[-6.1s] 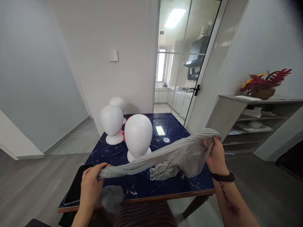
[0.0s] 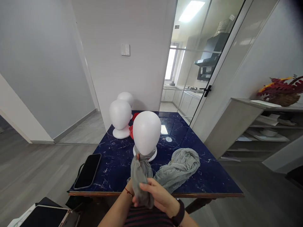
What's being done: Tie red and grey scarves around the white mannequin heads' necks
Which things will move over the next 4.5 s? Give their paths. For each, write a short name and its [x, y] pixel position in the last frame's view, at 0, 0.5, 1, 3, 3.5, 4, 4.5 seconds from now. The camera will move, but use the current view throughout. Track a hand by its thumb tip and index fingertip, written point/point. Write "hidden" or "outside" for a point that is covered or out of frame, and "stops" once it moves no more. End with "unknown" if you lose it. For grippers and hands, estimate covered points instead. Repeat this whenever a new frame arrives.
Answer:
grey scarf: [163, 173] [157, 153] [153, 139] [133, 172] [136, 151] [139, 133] [145, 160]

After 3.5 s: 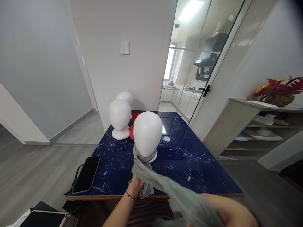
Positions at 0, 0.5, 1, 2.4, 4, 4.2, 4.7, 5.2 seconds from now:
grey scarf: [137, 153] [140, 135] [146, 162] [142, 172] [141, 170] [144, 170] [148, 171] [146, 168]

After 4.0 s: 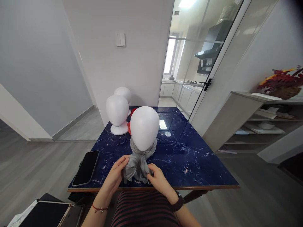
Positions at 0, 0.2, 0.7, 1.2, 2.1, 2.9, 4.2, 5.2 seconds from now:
grey scarf: [138, 164] [140, 164] [144, 165] [143, 162] [144, 159] [142, 160] [144, 159] [142, 157]
left hand: [130, 159]/[134, 158] [134, 163]/[139, 159] [145, 167]/[145, 154] [132, 166]/[132, 156] [139, 159]/[139, 162] [143, 160]/[143, 157] [140, 163]/[138, 165] [133, 166]/[136, 162]
right hand: [149, 174]/[144, 173] [143, 170]/[140, 165] [136, 168]/[137, 159] [137, 166]/[136, 159] unknown

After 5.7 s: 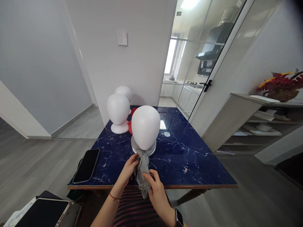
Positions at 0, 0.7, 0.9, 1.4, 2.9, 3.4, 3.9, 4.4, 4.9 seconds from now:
grey scarf: [143, 163] [143, 167] [143, 166] [143, 166] [170, 124] [169, 119] stops
white mannequin head: [145, 128] [145, 128] [145, 128] [144, 129] [172, 103] [172, 101] stops
left hand: [140, 161]/[140, 154] [136, 179]/[137, 177] [128, 177]/[133, 173] [133, 152]/[135, 146] [154, 139]/[156, 139] [153, 140]/[156, 143] stops
right hand: [153, 188]/[142, 175] [156, 174]/[154, 170] [167, 164]/[164, 161] [157, 147]/[155, 143] [177, 115]/[175, 118] [177, 113]/[177, 115] [181, 114]/[181, 115] [176, 155]/[173, 155] [168, 169]/[164, 169]

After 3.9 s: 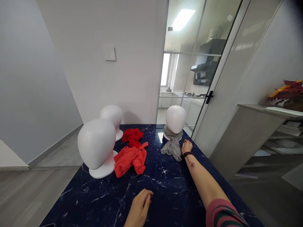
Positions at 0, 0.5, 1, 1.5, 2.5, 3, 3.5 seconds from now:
bright orange-red scarf: [131, 160] [131, 160] [131, 160] [131, 160] [130, 161] [156, 181] [166, 187]
left hand: [151, 196]/[156, 199] [150, 203]/[155, 205] unknown
right hand: [188, 137]/[186, 137] outside outside outside [128, 178]/[125, 161] [150, 195]/[148, 186] [161, 203]/[159, 191]

